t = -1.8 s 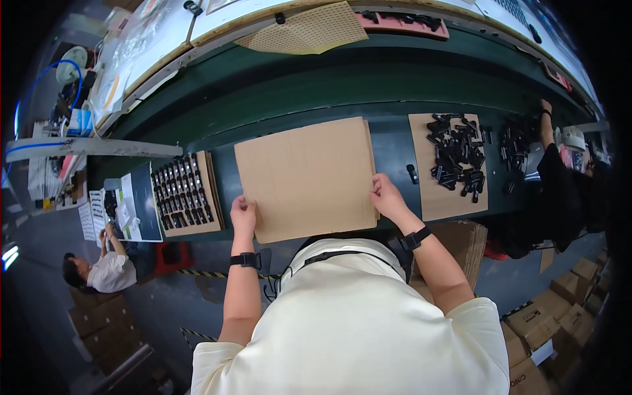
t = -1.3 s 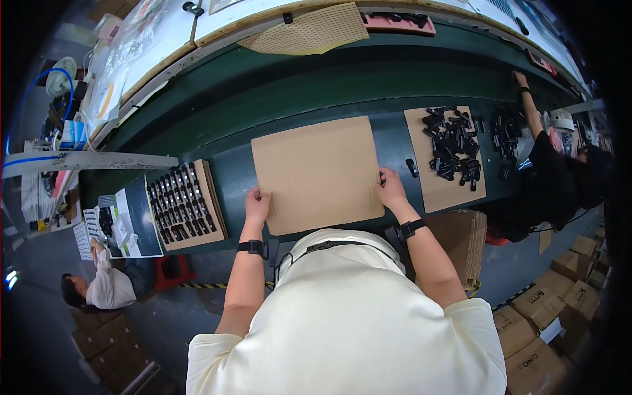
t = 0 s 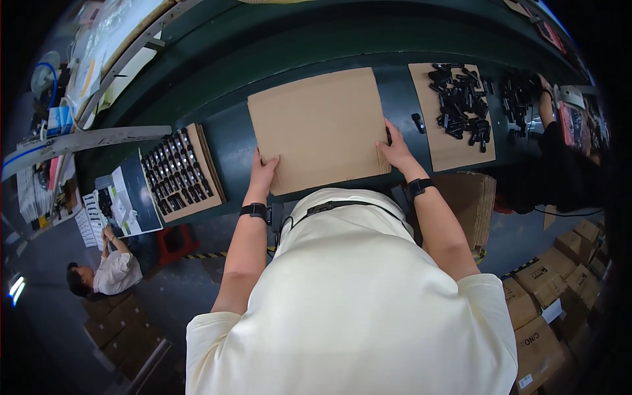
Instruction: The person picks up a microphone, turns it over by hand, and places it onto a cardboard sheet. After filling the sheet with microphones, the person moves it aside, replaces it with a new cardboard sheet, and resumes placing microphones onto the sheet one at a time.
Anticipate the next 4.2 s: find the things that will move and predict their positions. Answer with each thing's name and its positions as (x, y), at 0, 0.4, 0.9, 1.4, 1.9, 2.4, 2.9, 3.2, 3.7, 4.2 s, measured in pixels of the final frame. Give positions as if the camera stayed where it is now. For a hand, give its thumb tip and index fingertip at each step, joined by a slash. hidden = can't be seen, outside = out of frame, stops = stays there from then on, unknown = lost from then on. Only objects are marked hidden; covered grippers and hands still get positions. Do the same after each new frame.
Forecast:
small black microphone: (419, 123) (419, 123) (419, 123) (419, 123) (415, 122) (399, 117) (339, 211) (313, 260) (249, 315) (240, 325)
left hand: (277, 157)/(263, 145) (282, 159)/(265, 145) (284, 161)/(269, 144) (275, 158)/(260, 144) (264, 139)/(244, 126) (307, 139)/(298, 115) (341, 164)/(340, 146) (343, 179)/(339, 161) (343, 183)/(339, 165) (339, 187)/(338, 171)
right hand: (377, 143)/(384, 118) (378, 144)/(383, 118) (383, 143)/(387, 117) (380, 133)/(387, 113) (409, 127)/(417, 121) (392, 126)/(396, 118) (362, 162)/(356, 149) (361, 175)/(356, 161) (362, 178)/(355, 165) (356, 182)/(354, 169)

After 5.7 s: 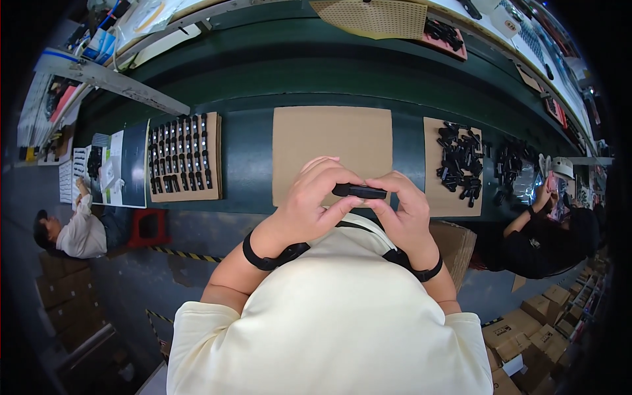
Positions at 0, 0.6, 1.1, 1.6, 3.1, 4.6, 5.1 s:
small black microphone: (359, 191) (359, 188) (363, 185) (348, 179) (293, 132) (280, 116) (280, 116)
left hand: (356, 199)/(356, 183) (360, 197)/(353, 182) (349, 190)/(344, 177) (338, 185)/(336, 160) (306, 132)/(300, 125) (261, 137)/(259, 130) (311, 154)/(311, 148)
right hand: (364, 200)/(369, 182) (362, 198)/(369, 184) (371, 201)/(379, 179) (365, 192)/(369, 173) (349, 198)/(346, 163) (406, 181)/(415, 175) (428, 180)/(437, 179)

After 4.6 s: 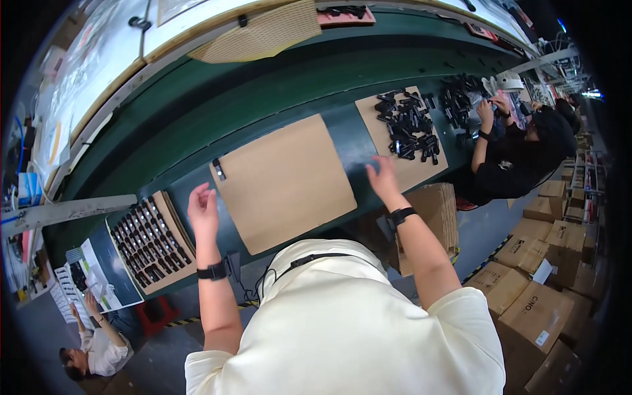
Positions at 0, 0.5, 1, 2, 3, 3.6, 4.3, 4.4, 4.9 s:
small black microphone: (394, 147) (390, 149) (374, 158) (339, 264) (313, 265) (262, 208) (241, 167) (240, 167) (236, 163)
left hand: (212, 191)/(207, 185) (268, 196)/(265, 189) (320, 199)/(317, 180) (329, 246)/(322, 228) (301, 231)/(306, 201) (267, 198)/(274, 190) (248, 223)/(242, 218) (248, 223)/(242, 218) (249, 221)/(239, 213)
right hand: (367, 167)/(374, 157) (387, 154)/(395, 149) (378, 166)/(370, 155) (350, 237)/(349, 215) (339, 228)/(335, 227) (280, 183)/(267, 170) (254, 155)/(250, 150) (254, 156)/(249, 150) (281, 146)/(276, 137)

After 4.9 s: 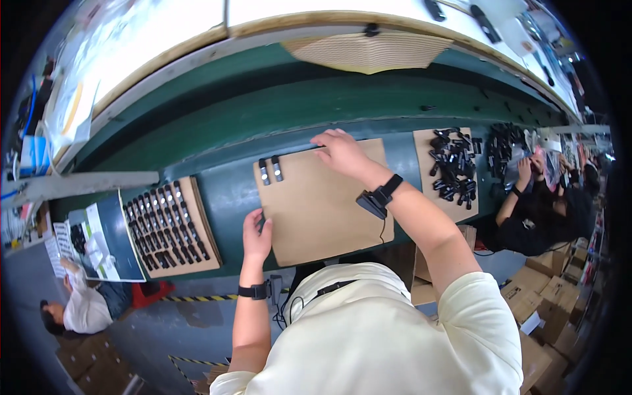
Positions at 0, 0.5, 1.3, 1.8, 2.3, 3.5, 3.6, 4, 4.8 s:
small black microphone: (427, 108) (416, 102) (388, 175) (395, 242) (382, 291) (395, 316) (392, 313) (373, 308) (308, 177)
left hand: (269, 221)/(260, 210) (240, 231)/(230, 222) (329, 211)/(330, 192) (354, 226)/(350, 213) (346, 256)/(345, 245) (370, 272)/(365, 254) (368, 271)/(363, 253) (365, 276)/(358, 244) (288, 216)/(285, 207)
right hand: (319, 153)/(315, 143) (410, 112)/(413, 96) (367, 181)/(361, 170) (367, 226)/(366, 210) (360, 259)/(361, 247) (386, 265)/(392, 257) (386, 264)/(392, 250) (372, 267)/(381, 258) (312, 165)/(309, 157)

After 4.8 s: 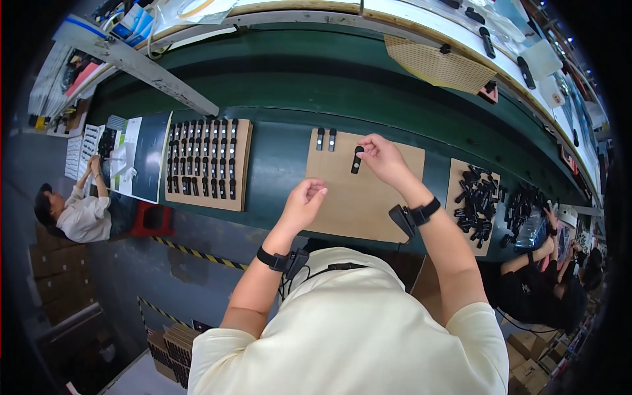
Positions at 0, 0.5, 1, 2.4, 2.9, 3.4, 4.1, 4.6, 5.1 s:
small black microphone: (357, 160) (346, 148) (341, 149) (346, 139) stops
small black microphone: hidden (464, 136) (464, 136) (441, 169) (462, 217) (452, 236) (463, 222) (491, 210) (481, 191)
left hand: (324, 191)/(323, 184) (304, 201)/(294, 186) (307, 201)/(299, 183) (355, 179)/(364, 165) (410, 224)/(417, 203) (405, 235)/(406, 213) (395, 220)/(409, 202) (382, 208)/(396, 189) (386, 202)/(390, 180)
right hand: (360, 155)/(361, 148) (348, 143)/(349, 137) (350, 145)/(350, 136) (426, 181)/(425, 167) (420, 226)/(426, 208) (409, 240)/(423, 217) (415, 223)/(428, 204) (402, 214)/(414, 196) (396, 207)/(405, 200)

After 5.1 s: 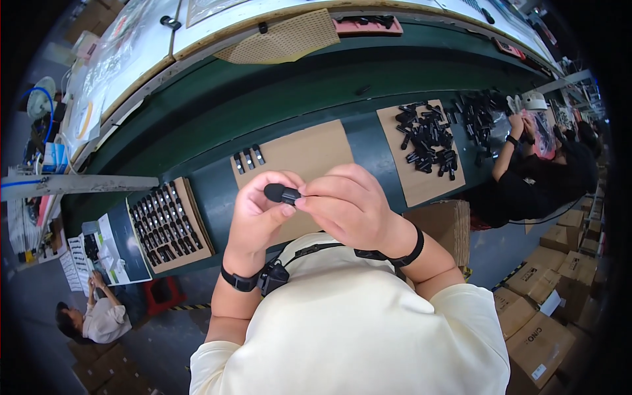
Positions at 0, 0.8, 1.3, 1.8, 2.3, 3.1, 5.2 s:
small black microphone: (283, 195) (270, 200) (271, 156) (269, 151) stops
small black microphone: (362, 91) (362, 91) (362, 91) (362, 91) (342, 107) (324, 185) (325, 226)
left hand: (295, 208)/(293, 184) (303, 189)/(311, 179) (263, 203)/(247, 192) (270, 207)/(253, 197) (239, 226)/(226, 217) (311, 204)/(309, 173) (319, 223)/(312, 206)
right hand: (310, 207)/(302, 202) (315, 177)/(307, 164) (287, 151)/(287, 145) (294, 145)/(293, 138) (347, 112)/(344, 103) (349, 192)/(343, 174) (333, 237)/(336, 213)

